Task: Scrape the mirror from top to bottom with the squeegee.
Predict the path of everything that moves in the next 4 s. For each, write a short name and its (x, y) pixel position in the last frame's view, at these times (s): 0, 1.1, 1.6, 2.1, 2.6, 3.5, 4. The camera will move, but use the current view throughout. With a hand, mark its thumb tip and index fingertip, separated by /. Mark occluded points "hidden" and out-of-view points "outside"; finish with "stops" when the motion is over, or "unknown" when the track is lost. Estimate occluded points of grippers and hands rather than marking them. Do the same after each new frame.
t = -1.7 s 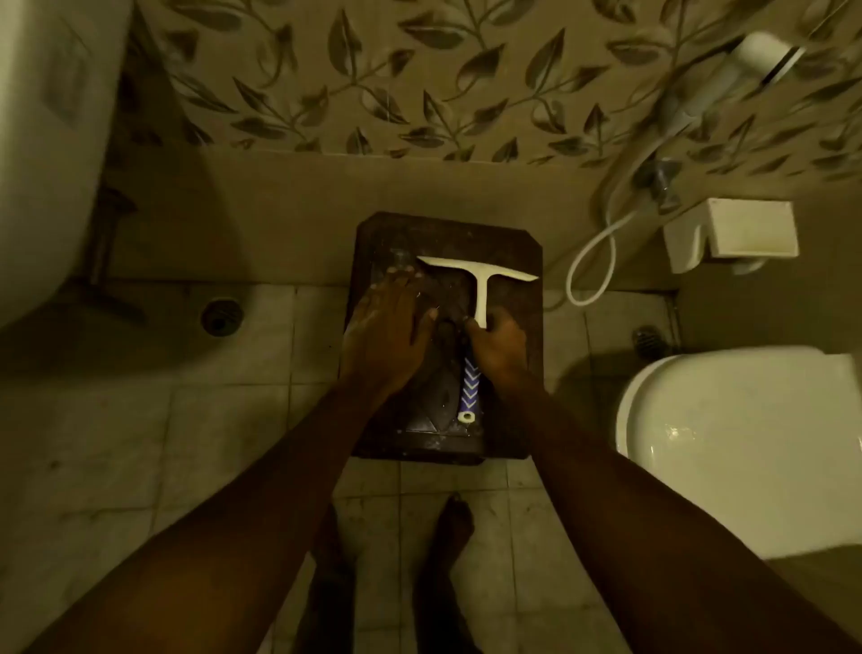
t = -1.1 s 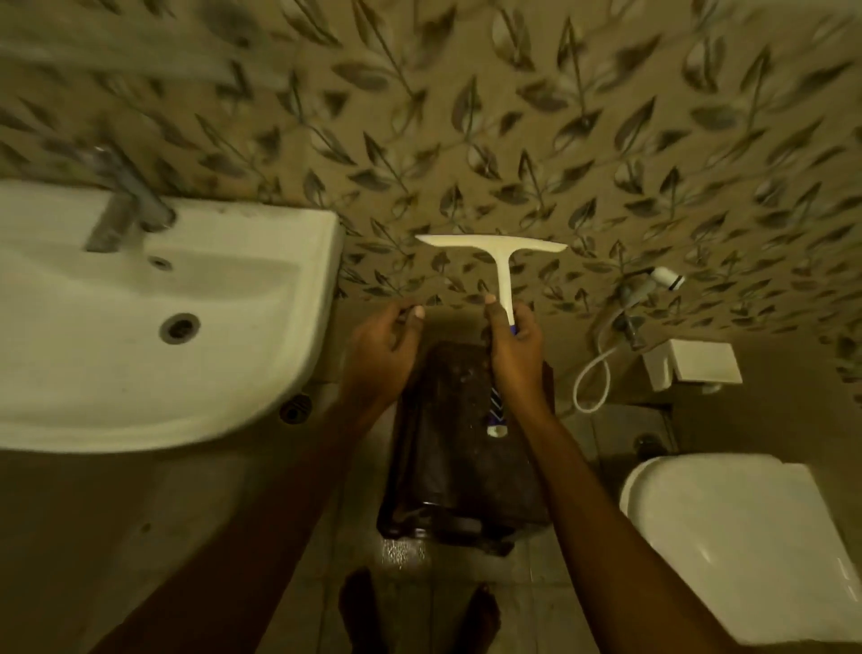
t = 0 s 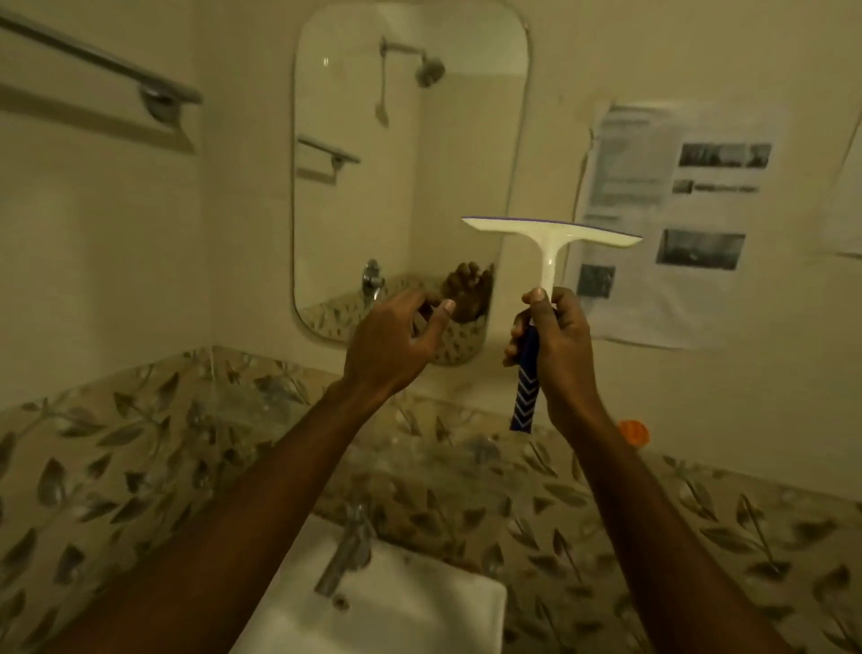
white squeegee with blue patterned handle: (545, 286) (514, 69) (507, 90) (505, 117) (483, 242) (490, 261) (464, 380)
left hand: (446, 302)/(439, 310) (400, 121)/(397, 126) (410, 127)/(408, 131) (402, 168)/(399, 173) (381, 213)/(381, 221) (381, 271)/(379, 279) (373, 293)/(373, 306)
right hand: (537, 292)/(523, 306) (520, 28)/(500, 88) (503, 54)/(487, 118) (501, 82)/(488, 142) (478, 218)/(461, 256) (484, 236)/(471, 278) (458, 366)/(450, 414)

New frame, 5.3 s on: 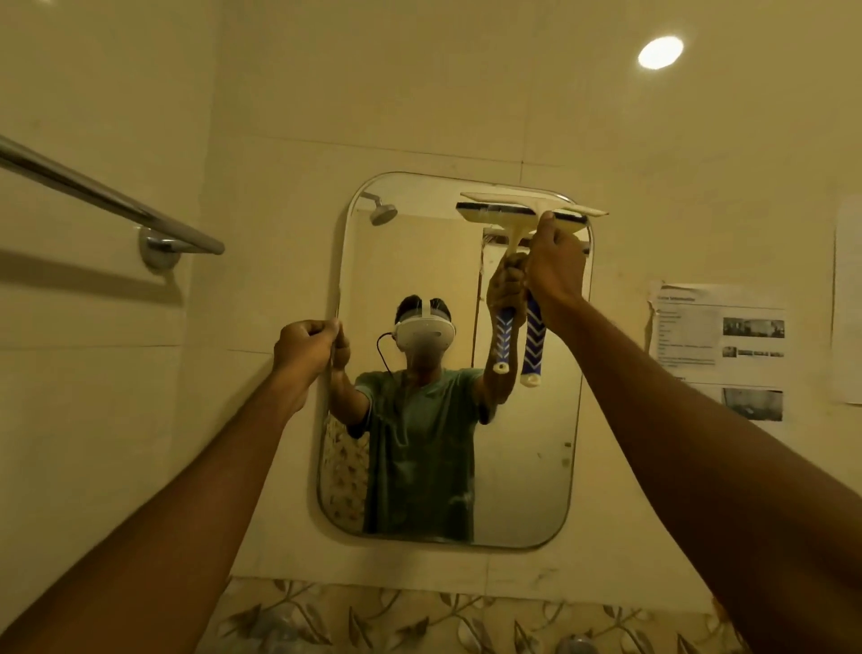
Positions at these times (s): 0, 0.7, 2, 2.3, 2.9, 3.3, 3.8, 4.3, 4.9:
white squeegee with blue patterned handle: (543, 243) (538, 262) (533, 273) (538, 285) (540, 295) (538, 306) (538, 332) (539, 358) (530, 414)
left hand: (337, 318)/(342, 331) (337, 322)/(338, 327) (337, 321)/(341, 339) (337, 320)/(339, 339) (335, 323)/(339, 338) (335, 322)/(338, 338) (335, 323)/(336, 338) (335, 330)/(336, 345) (332, 360)/(334, 380)
right hand: (549, 213)/(524, 246) (541, 233)/(513, 272) (536, 242)/(512, 281) (537, 254)/(519, 295) (538, 263)/(519, 305) (541, 273)/(514, 316) (539, 302)/(515, 344) (539, 329)/(518, 371) (529, 383)/(510, 426)

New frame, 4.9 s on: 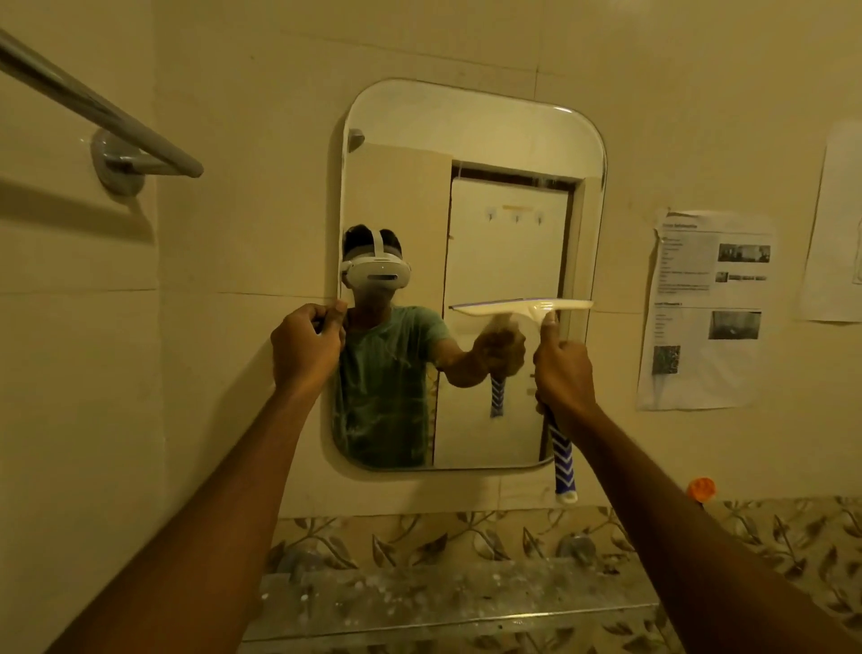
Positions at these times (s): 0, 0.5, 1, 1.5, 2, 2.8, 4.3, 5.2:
white squeegee with blue patterned handle: (550, 344) (547, 397) (540, 450) (541, 485) (559, 530) (515, 210) (494, 234) (469, 365)
left hand: (340, 299)/(341, 321) (342, 323)/(339, 346) (342, 342)/(341, 368) (341, 354)/(340, 381) (339, 350)/(336, 376) (349, 205)/(343, 211) (342, 208)/(337, 207) (344, 265)/(339, 268)
right hand: (549, 314)/(529, 358) (543, 367)/(523, 409) (534, 426)/(525, 477) (536, 462)/(533, 520) (556, 505)/(542, 563) (517, 181)/(497, 219) (491, 197)/(474, 242) (469, 343)/(447, 377)

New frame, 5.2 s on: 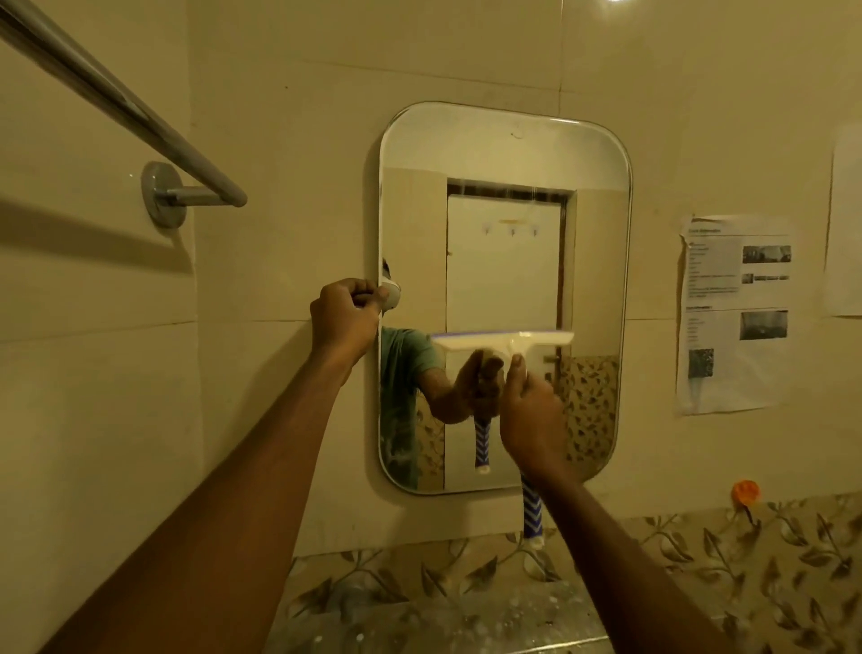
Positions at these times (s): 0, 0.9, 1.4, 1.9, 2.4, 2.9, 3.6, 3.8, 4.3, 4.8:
white squeegee with blue patterned handle: (519, 380) (526, 408) (531, 457) (527, 521) (537, 526) (519, 341) (479, 161) (470, 202) (473, 232) (469, 331)
left hand: (383, 286)/(377, 290) (386, 312)/(377, 315) (385, 320)/(377, 320) (383, 326)/(375, 324) (382, 329)/(376, 324) (379, 259)/(371, 254) (360, 214)/(379, 239) (342, 212)/(380, 241) (337, 203)/(386, 239) (376, 228)/(384, 245)
right hand: (518, 357)/(496, 393) (525, 381)/(510, 423) (528, 429)/(514, 474) (523, 497)/(509, 543) (539, 501)/(517, 541) (518, 314)/(498, 351) (483, 123)/(463, 167) (470, 167)/(451, 210) (470, 194)/(451, 240) (463, 300)/(443, 340)

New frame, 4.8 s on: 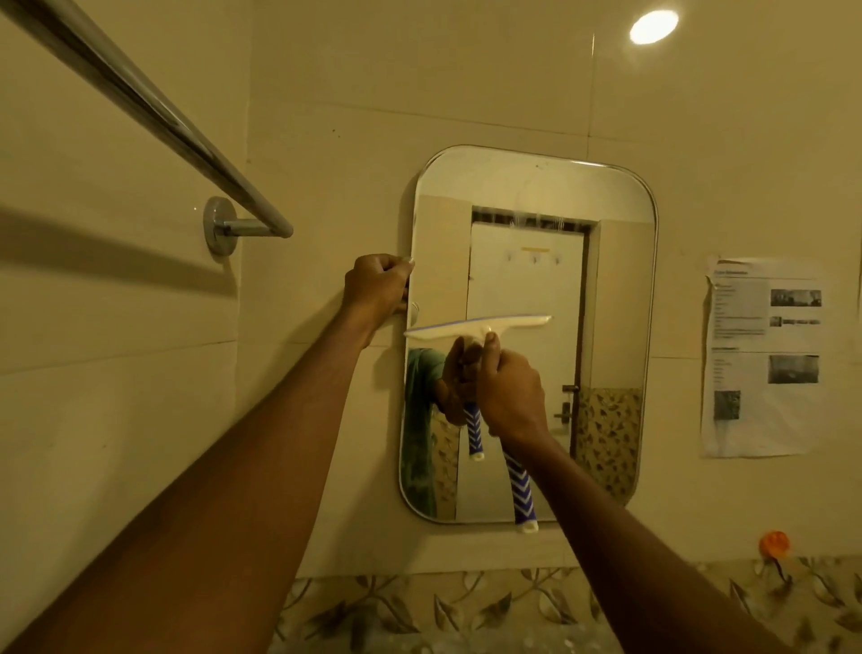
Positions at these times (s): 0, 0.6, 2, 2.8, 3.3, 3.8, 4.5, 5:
white squeegee with blue patterned handle: (494, 363) (483, 456) (491, 536) (463, 551) (530, 545) (596, 541) (653, 547) (521, 537)
left hand: (408, 260)/(415, 276) (414, 301)/(402, 300) (412, 357)/(400, 355) (398, 447)/(401, 447) (395, 446)/(389, 443) (391, 446)/(383, 442) (392, 446)/(382, 443) (394, 448)/(390, 446)
right hand: (490, 333)/(468, 370) (476, 430)/(456, 463) (484, 514)/(482, 566) (430, 542)/(473, 572) (507, 538)/(547, 565) (576, 542)/(614, 560) (636, 542)/(663, 569) (503, 534)/(541, 564)

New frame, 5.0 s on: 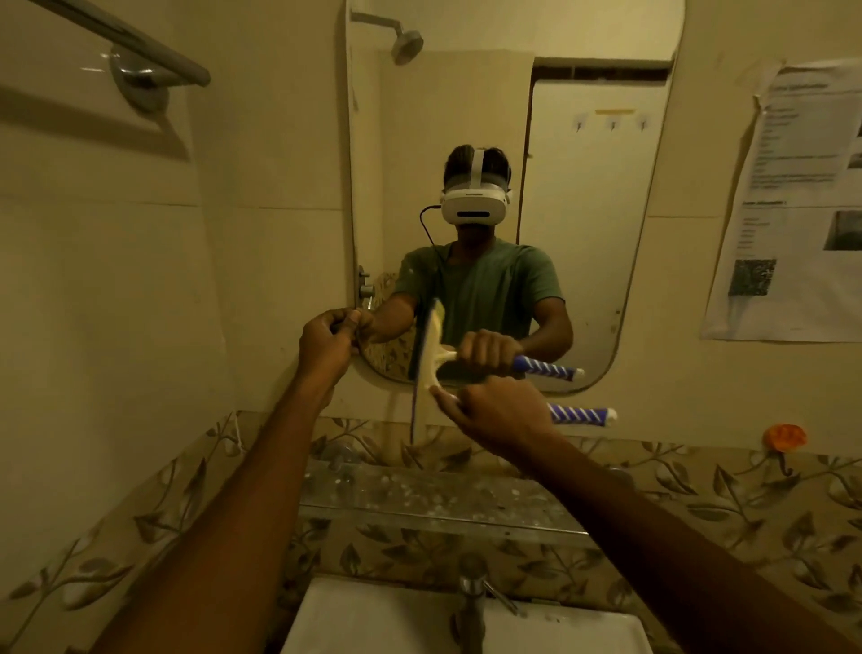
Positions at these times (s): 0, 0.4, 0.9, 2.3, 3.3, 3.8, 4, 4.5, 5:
white squeegee with blue patterned handle: (458, 395) (451, 365) (530, 379) (551, 388) (525, 316) (463, 281) (525, 288) (436, 257) (568, 249)
left hand: (353, 312)/(355, 311) (353, 311)/(357, 311) (353, 312)/(357, 313) (353, 309)/(354, 308) (353, 261)/(353, 254) (352, 220)/(350, 213) (353, 223)/(352, 214) (353, 162)/(353, 155) (355, 174)/(353, 160)
right hand: (436, 390)/(478, 421) (427, 359)/(464, 369) (508, 371)/(549, 406) (536, 375)/(546, 420) (500, 309)/(531, 339) (433, 275)/(468, 281) (498, 281)/(518, 284) (404, 247)/(435, 253) (542, 241)/(556, 248)

